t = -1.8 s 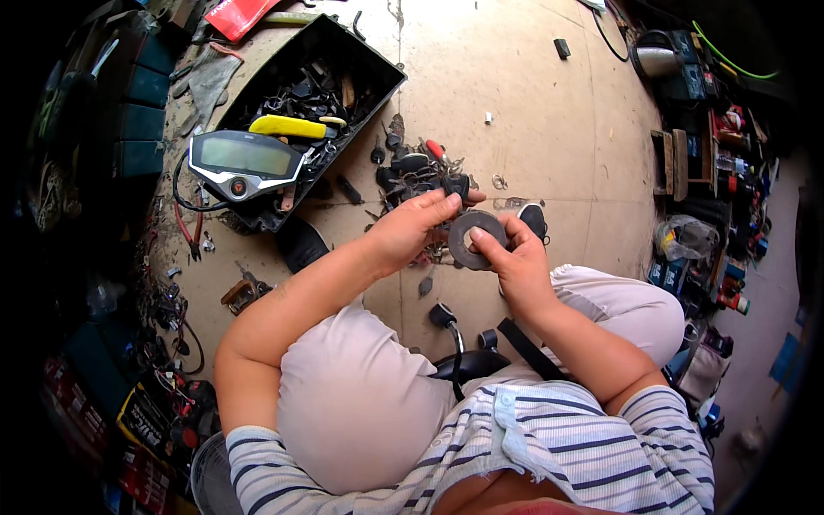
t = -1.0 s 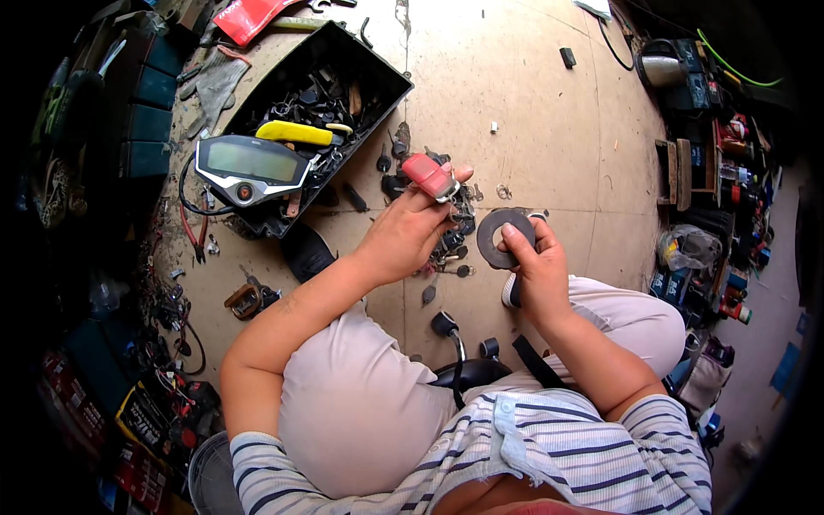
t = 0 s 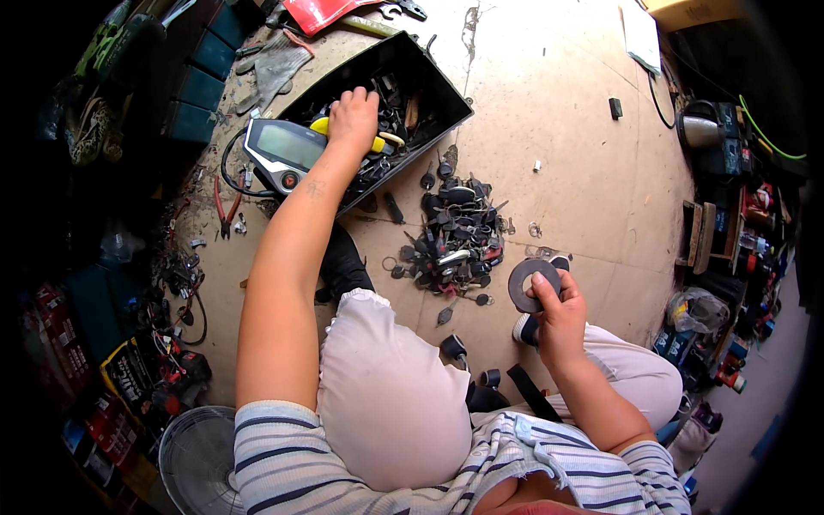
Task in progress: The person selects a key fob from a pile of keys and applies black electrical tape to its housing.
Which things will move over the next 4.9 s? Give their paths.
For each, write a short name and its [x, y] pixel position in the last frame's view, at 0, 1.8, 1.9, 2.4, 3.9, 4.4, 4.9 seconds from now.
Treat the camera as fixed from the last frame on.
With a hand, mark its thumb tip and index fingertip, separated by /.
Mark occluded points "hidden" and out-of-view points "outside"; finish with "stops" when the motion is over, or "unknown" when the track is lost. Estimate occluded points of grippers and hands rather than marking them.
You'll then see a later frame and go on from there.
dark gray flat ring: [534, 286] [552, 261] [558, 262] [582, 254] [534, 236] [531, 233] [512, 272]
dark-headed keys on ring: hidden hidden hidden hidden [386, 132] [443, 195] [488, 264]
left hand: [368, 109]/[373, 99] [494, 257]/[499, 239] [488, 256]/[491, 240] [459, 242]/[455, 213] [394, 129]/[391, 122] [429, 176]/[439, 178] [493, 272]/[507, 254]
right hand: [538, 275]/[539, 277] [558, 253]/[555, 253] [565, 252]/[561, 253] [592, 246]/[587, 245] [533, 230]/[539, 233] [531, 226]/[532, 229] [516, 265]/[515, 263]

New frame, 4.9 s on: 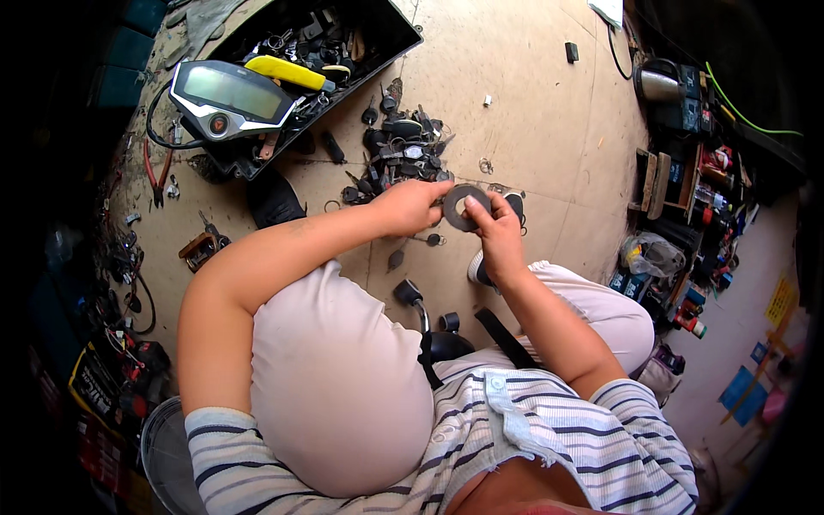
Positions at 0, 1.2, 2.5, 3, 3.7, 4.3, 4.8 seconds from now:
dark gray flat ring: [466, 207] [523, 217] [474, 266] [480, 263] stops
yellow utility knife: [288, 72] [288, 72] [288, 72] [271, 67] [265, 53] [237, 47] [255, 26]
dark-headed keys on ring: [439, 201] [445, 193] [469, 178] stops
left hand: [445, 209]/[459, 190] [445, 178]/[453, 180] [406, 102]/[406, 97] [314, 81]/[312, 68] [268, 44]/[239, 39] [234, 51]/[214, 45] [258, 18]/outside
right hand: [470, 200]/[469, 199] [527, 208]/[526, 207] [478, 260]/[476, 257] [482, 259]/[480, 258] [486, 255]/[486, 253] stops

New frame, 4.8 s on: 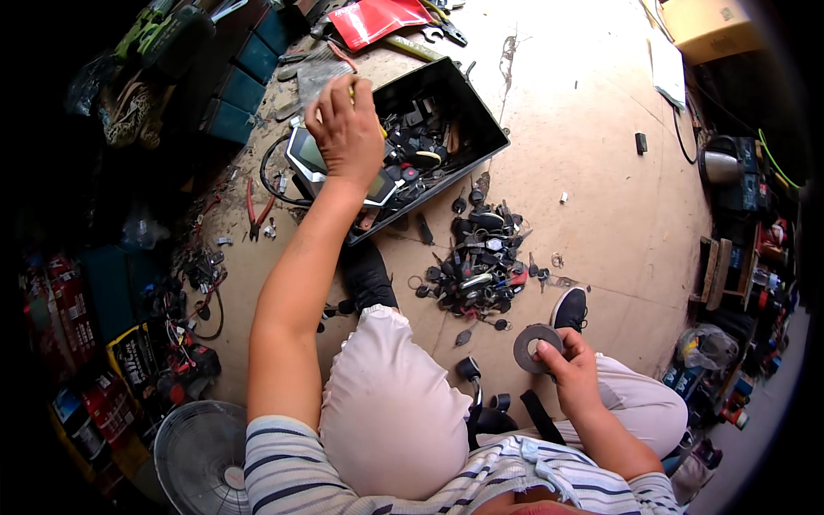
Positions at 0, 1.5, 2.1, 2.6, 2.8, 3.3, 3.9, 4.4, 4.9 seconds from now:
dark gray flat ring: [538, 349] [545, 347] [568, 309] [537, 331] [552, 331] [549, 345] [550, 347] [544, 345] [553, 337]
yellow utility knife: [366, 111] [390, 134] stops
black-headed key bunch: hidden [427, 155] [517, 305] [516, 271] [493, 243] hidden hidden hidden hidden
key with cream-edged fob: [429, 157] [429, 157] [429, 157] [429, 157] [429, 157] [429, 157] [468, 142] [476, 159] [489, 186]
left hand: [369, 105]/[368, 87] [430, 157]/[431, 153] [522, 304]/[526, 302] [513, 261]/[519, 265] [492, 238]/[494, 240] [492, 187]/[492, 185] [460, 142]/[460, 145] [437, 176]/[439, 164] [476, 151]/[479, 147]
right hand: [542, 344]/[544, 343] [549, 342]/[550, 341] [577, 302]/[574, 300] [545, 325]/[542, 324] [558, 323]/[555, 325] [554, 338]/[553, 339] [556, 341]/[553, 340] [551, 339]/[549, 339] [560, 332]/[558, 330]

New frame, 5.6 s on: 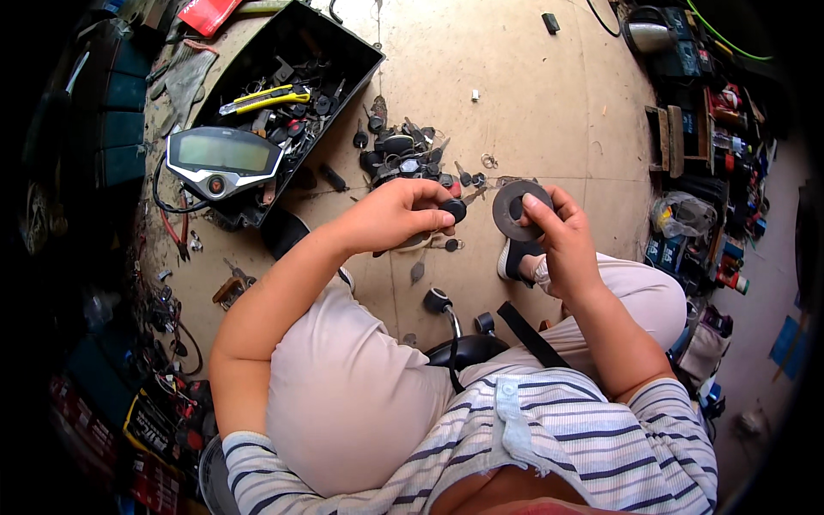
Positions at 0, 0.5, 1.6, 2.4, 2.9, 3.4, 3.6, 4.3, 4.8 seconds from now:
dark gray flat ring: [523, 211] [517, 213] [511, 230] [504, 218] [512, 223] [509, 230] [511, 231] [513, 219] [514, 218]
key with cream-edged fob: [431, 227] [400, 184] hidden hidden hidden hidden hidden hidden hidden
small black-headed key: hidden hidden hidden [461, 187] [411, 173] hidden hidden hidden hidden
left hand: [452, 218]/[456, 216] [400, 142]/[430, 159] [326, 116]/[324, 103] [456, 176]/[448, 175] [415, 181]/[405, 183] [335, 101]/[327, 92] [332, 104]/[321, 91] [446, 207]/[445, 200] [430, 193]/[429, 198]
right hand: [530, 200]/[525, 200] [524, 200]/[521, 204] [517, 217]/[518, 220] [512, 207]/[509, 207] [517, 210]/[516, 213] [517, 218]/[516, 220] [517, 219]/[515, 221] [521, 209]/[517, 208] [521, 208]/[519, 210]

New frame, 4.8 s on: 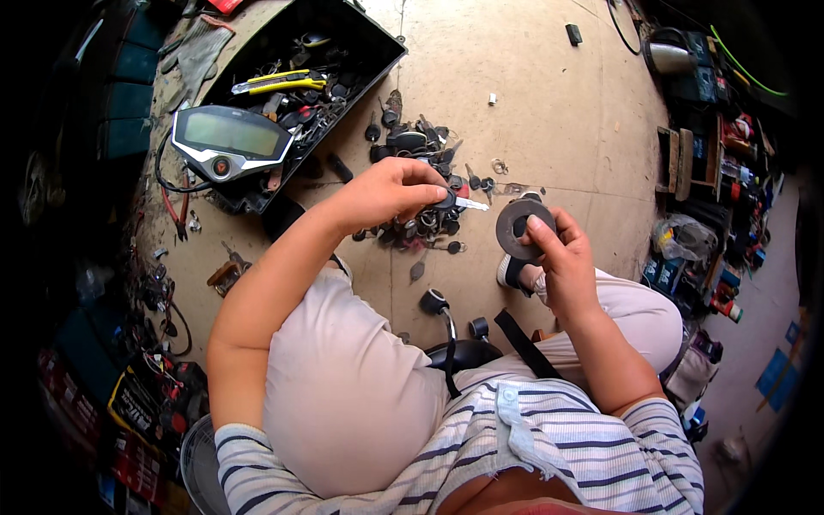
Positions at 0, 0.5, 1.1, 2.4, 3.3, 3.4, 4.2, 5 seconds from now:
dark gray flat ring: [525, 229] [527, 234] [521, 236] hidden [515, 234] [515, 234] [511, 243] [498, 241]
left hand: [443, 194]/[442, 199] [390, 154]/[388, 159] [330, 109]/[326, 108] [335, 105]/[339, 102] [467, 192]/[467, 188] [463, 192]/[463, 188] [308, 114]/[309, 112] [317, 68]/[316, 67]

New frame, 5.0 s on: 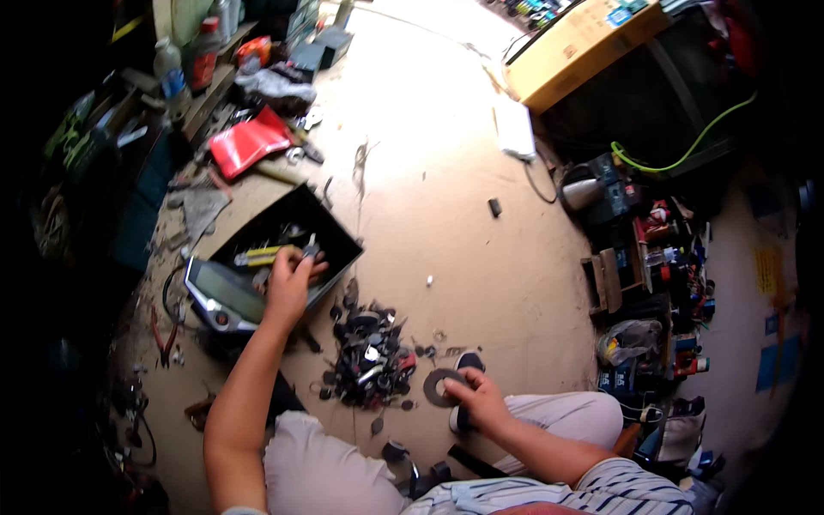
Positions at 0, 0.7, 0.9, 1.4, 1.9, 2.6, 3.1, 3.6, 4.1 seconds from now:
dark gray flat ring: [444, 388] [454, 370] [454, 373] [452, 382] [454, 383] [455, 385] [454, 373] [455, 376] [455, 382]
black-headed silver key: [310, 250] [412, 345] [414, 348] [400, 335] hidden hidden hidden hidden hidden
small black-headed key: hidden hidden hidden hidden hidden [320, 258] [411, 363] hidden hidden
left hand: [309, 256]/[308, 255] [393, 331]/[402, 334] [395, 331]/[405, 338] [387, 319]/[393, 322] [297, 281]/[298, 278] [317, 245]/[316, 242] [408, 367]/[417, 361] [371, 366]/[377, 358] [341, 288]/[339, 288]
right hand: [447, 382]/[448, 380] [462, 362]/[458, 363] [462, 365]/[458, 367] [457, 376]/[455, 376] [459, 376]/[458, 376] [459, 376]/[458, 377] [462, 366]/[458, 364] [460, 368]/[457, 370] [460, 374]/[459, 375]

